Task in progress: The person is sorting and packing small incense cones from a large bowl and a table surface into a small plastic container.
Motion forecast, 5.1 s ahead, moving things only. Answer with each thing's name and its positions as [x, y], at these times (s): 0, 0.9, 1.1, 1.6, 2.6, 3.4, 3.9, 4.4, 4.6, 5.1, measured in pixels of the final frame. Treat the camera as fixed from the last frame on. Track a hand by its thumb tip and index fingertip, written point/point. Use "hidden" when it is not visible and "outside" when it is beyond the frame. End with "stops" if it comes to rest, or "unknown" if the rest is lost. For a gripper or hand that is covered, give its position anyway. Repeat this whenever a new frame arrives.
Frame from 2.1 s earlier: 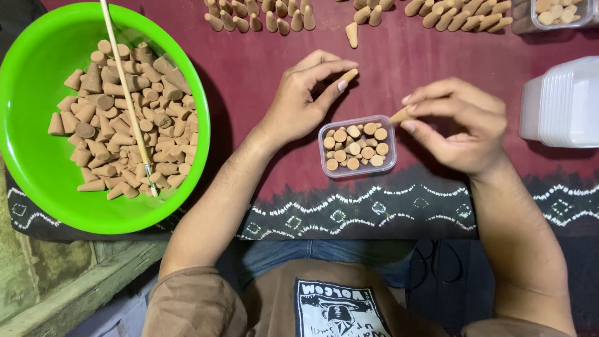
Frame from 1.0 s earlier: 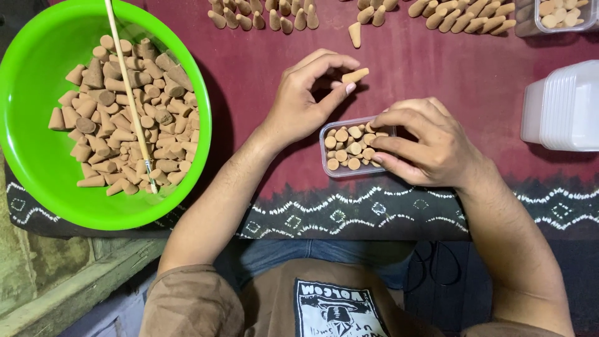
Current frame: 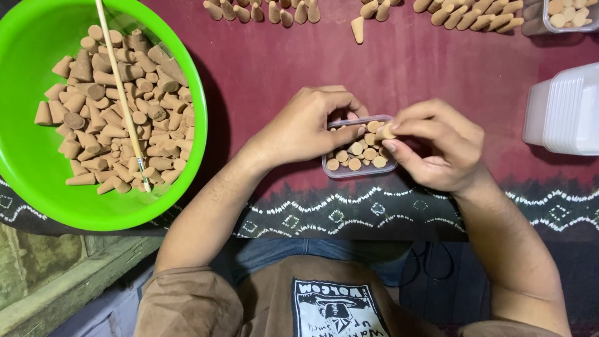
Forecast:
tan incense cone: [385, 132] [359, 139] [358, 140] hidden hidden hidden hidden hidden hidden hidden
left hand: [359, 132]/[362, 119] [355, 125]/[361, 120] [355, 126]/[362, 121] [353, 137]/[366, 116] [353, 144]/[357, 127] [298, 32]/[286, 2] [300, 22]/outside [296, 19]/[310, 5] [313, 15]/[309, 14] [301, 24]/[305, 26]
right hand: [383, 134]/[390, 128] [363, 145]/[369, 144] [361, 147]/[366, 146] [371, 149]/[373, 140] [358, 152]/[364, 113] [400, 92]/[407, 81] [402, 96]/[406, 85] [394, 98]/[398, 87] [395, 98]/[399, 89] [399, 96]/[402, 86]

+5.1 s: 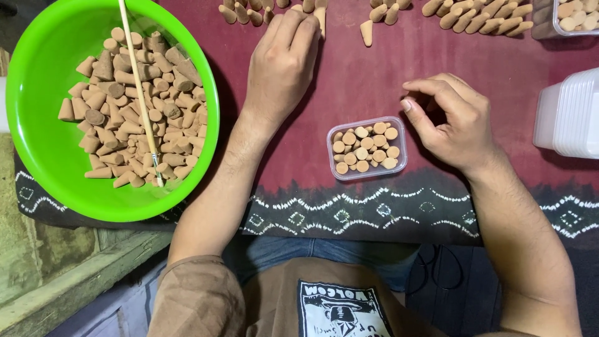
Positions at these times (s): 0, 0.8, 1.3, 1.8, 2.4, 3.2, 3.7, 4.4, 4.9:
tan incense cone: hidden [398, 111] [384, 153] [373, 165] [369, 164] [370, 165] [370, 165] hidden hidden
tan incense cone: hidden [394, 113] [368, 97] [343, 80] [343, 80] [357, 96] [377, 102] [384, 135] [385, 131]
left hand: [308, 27]/[312, 29] [386, 109]/[385, 95] [371, 92]/[368, 76] [355, 135]/[370, 108] [356, 115]/[364, 92] [353, 97]/[354, 86] [374, 114]/[376, 102] [369, 145]/[382, 112] [370, 142]/[381, 109]
right hand: [403, 98]/[406, 87] [393, 115]/[400, 100] [387, 158]/[399, 145] [372, 173]/[377, 166] [367, 171]/[378, 170] [399, 101]/[397, 96] [386, 108]/[391, 97] [394, 146]/[394, 141] [389, 149]/[400, 141]

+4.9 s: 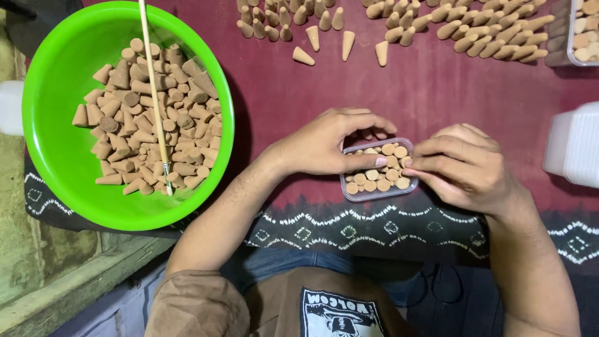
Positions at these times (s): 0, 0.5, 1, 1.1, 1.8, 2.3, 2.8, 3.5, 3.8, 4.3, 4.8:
tan incense cone: [407, 162] [413, 178] [414, 187] [411, 182] hidden hidden hidden hidden hidden hidden hidden
tan incense cone: [347, 45] [347, 45] [347, 45] [347, 45] [347, 45] [347, 45] [347, 45] [347, 45] [347, 45] [349, 44] [367, 73]
tan incense cone: [303, 56] [303, 56] [303, 56] [303, 56] [303, 56] [303, 56] [303, 56] [307, 47] [309, 43] [312, 35] [305, 60]
left hand: [384, 163]/[396, 131] [386, 168]/[396, 139] [384, 187]/[391, 147] [384, 187]/[391, 145] [382, 185]/[391, 144] [382, 177]/[397, 146] [377, 125]/[381, 106] [304, 77]/[321, 65] [308, 72]/[322, 70] [365, 79]/[355, 49] [356, 88]/[367, 91]
right hand: [403, 171]/[414, 163] [398, 176]/[409, 168] [396, 177]/[401, 167] [396, 169]/[406, 161] [398, 170]/[402, 164] [402, 185]/[405, 169] [418, 171]/[414, 144] [425, 142]/[420, 122] [430, 140]/[423, 121] [423, 141]/[424, 123] [430, 136]/[425, 119]

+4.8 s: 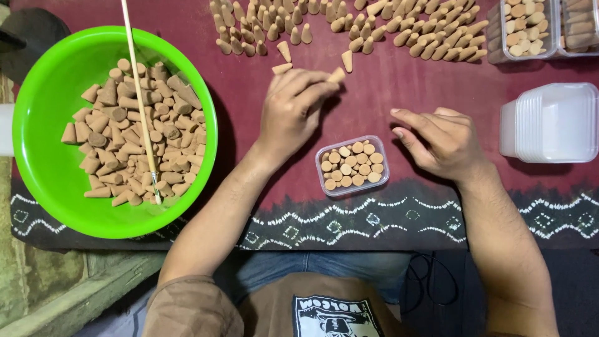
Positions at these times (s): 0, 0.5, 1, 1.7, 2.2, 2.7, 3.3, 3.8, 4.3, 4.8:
clear plastic container filled with cones: [352, 166] [352, 166] [351, 165] [351, 167] [357, 137] [348, 115] [361, 136] [366, 146] [345, 169] [341, 168]
tan incense cone: [336, 77] [380, 141] [387, 179] [371, 181] [433, 115] [415, 108] [389, 156] [412, 151] [383, 167] [368, 169]
left hand: [327, 90]/[336, 92] [372, 148]/[371, 140] [348, 158]/[352, 139] [352, 159]/[352, 144] [337, 127]/[332, 131] [326, 112]/[325, 128] [357, 156]/[362, 103] [365, 164]/[395, 133] [367, 167]/[353, 146] [363, 161]/[348, 143]
right hand: [396, 128]/[390, 113] [381, 144]/[383, 132] [388, 179]/[387, 174] [374, 188]/[375, 178] [432, 120]/[447, 114] [414, 109]/[410, 94] [392, 159]/[405, 149] [421, 151]/[431, 145] [389, 167]/[389, 174] [370, 185]/[375, 179]

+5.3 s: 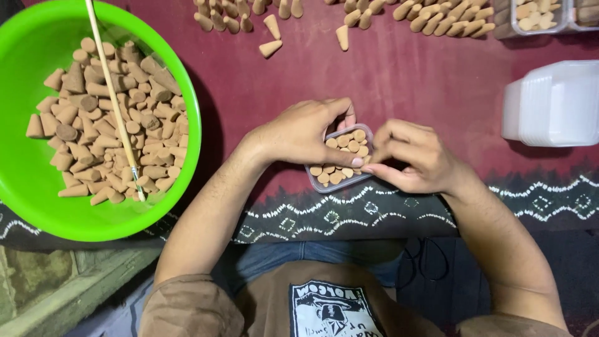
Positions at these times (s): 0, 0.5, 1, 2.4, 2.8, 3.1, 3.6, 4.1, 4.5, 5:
clear plastic container filled with cones: [341, 158] [344, 162] [347, 162] [343, 168] [339, 199] [336, 261] [326, 300] [341, 269] [371, 226] [377, 155]
left hand: [358, 169]/[346, 132] [354, 175]/[348, 135] [349, 163]/[345, 139] [333, 191]/[326, 144] [328, 228]/[332, 182] [325, 268]/[317, 217] [309, 311]/[299, 272] [323, 272]/[316, 246] [349, 230]/[358, 208] [354, 161]/[362, 138]
right hand: [366, 164]/[372, 165] [367, 161]/[358, 122] [369, 163]/[360, 120] [343, 173]/[351, 141] [344, 218]/[368, 160] [335, 281]/[363, 246] [316, 300]/[337, 276] [327, 278]/[347, 243] [359, 231]/[379, 201] [374, 185]/[395, 134]

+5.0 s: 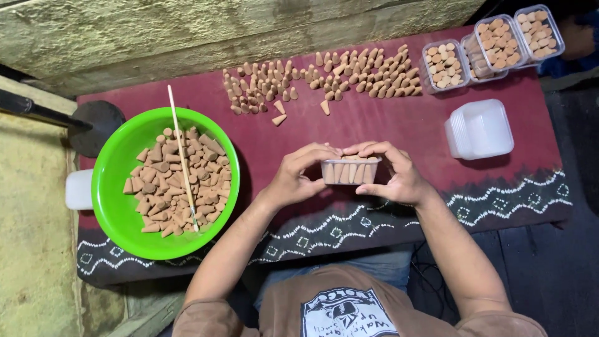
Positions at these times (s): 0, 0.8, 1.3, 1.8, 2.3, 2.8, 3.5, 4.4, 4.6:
clear plastic container filled with cones: [350, 169] [398, 90] [455, 51] [457, 58] stops
empty clear plastic container: [486, 127] [486, 127] [486, 127] [486, 127] [484, 126] [487, 121] [325, 164] stops
left hand: [340, 177]/[340, 160] [326, 147]/[315, 122] [301, 128]/[296, 117] [299, 126]/[296, 117] [291, 127]/[289, 119] [282, 126]/[279, 117] [273, 119]/[276, 117] [278, 118]/[274, 104] [278, 116]/[266, 97]
right hand: [353, 189]/[359, 156] [414, 101]/[422, 101] [438, 74]/[456, 82] [471, 90]/[493, 76] [467, 132]/[490, 116] [472, 133]/[494, 113] [333, 160]/[326, 133] [342, 132]/[335, 133] [343, 135]/[338, 129]

